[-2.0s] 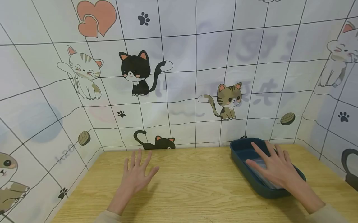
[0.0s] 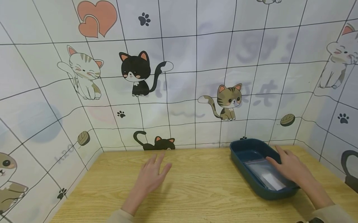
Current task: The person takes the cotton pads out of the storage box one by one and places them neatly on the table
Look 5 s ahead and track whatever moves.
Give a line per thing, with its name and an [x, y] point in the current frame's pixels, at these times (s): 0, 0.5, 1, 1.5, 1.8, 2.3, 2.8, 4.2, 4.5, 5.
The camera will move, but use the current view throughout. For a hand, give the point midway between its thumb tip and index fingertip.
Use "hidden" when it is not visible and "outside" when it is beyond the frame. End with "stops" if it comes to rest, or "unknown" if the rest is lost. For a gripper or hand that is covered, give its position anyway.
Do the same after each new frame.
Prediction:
dark blue plastic storage box: [265, 169] [263, 169] [260, 170] [256, 170] [253, 169] [248, 168] [244, 167] [237, 166] stops
left hand: [169, 158] [172, 158] [177, 159] [182, 158] [185, 159] [189, 159] [194, 158] [213, 154] [217, 154] [224, 155]
right hand: [274, 151] [277, 155] [276, 156] [274, 158] [272, 158] [267, 158] [263, 158] [258, 159] stops

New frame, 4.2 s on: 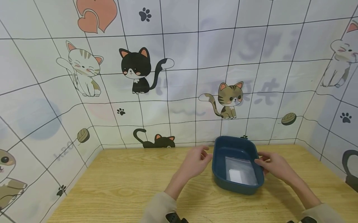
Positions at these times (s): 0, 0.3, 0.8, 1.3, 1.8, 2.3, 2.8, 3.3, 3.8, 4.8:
left hand: [214, 153] [217, 153] [224, 153] [229, 155] [233, 157] [233, 158] [232, 159] [232, 159] [231, 164] [231, 166]

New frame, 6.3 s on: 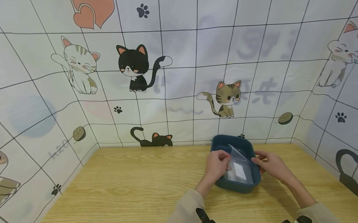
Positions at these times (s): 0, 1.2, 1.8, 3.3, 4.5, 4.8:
cotton pad in clear plastic bag: [239, 166] [236, 164] [229, 162] [214, 155] [203, 152] [201, 153]
left hand: [233, 159] [227, 156] [221, 155] [206, 150] [195, 147] [194, 147]

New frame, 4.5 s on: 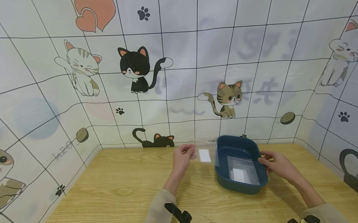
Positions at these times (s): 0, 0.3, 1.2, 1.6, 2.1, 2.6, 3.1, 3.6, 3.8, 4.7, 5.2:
cotton pad in clear plastic bag: [205, 152] [203, 153] [199, 158] [198, 159] [198, 161] [199, 162] [199, 162] [200, 165] stops
left hand: [197, 147] [195, 148] [192, 154] [192, 156] [191, 158] [191, 160] [191, 160] [189, 157] [189, 156] [195, 151] [202, 148]

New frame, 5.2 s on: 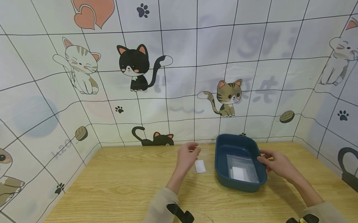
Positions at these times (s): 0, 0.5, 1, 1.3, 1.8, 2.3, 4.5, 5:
left hand: [202, 147] [207, 146] [213, 149] [219, 149] [225, 152] [230, 154] [233, 159] [234, 159]

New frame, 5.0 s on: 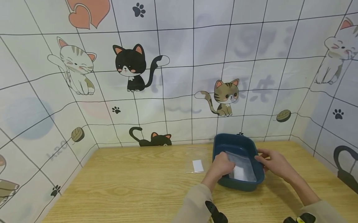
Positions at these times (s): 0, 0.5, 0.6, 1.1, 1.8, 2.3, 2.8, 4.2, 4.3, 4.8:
cotton pad in clear plastic bag: [241, 167] [242, 166] [242, 166] [243, 166] [243, 163] [242, 162] [239, 162] [222, 155] [221, 154] [216, 153]

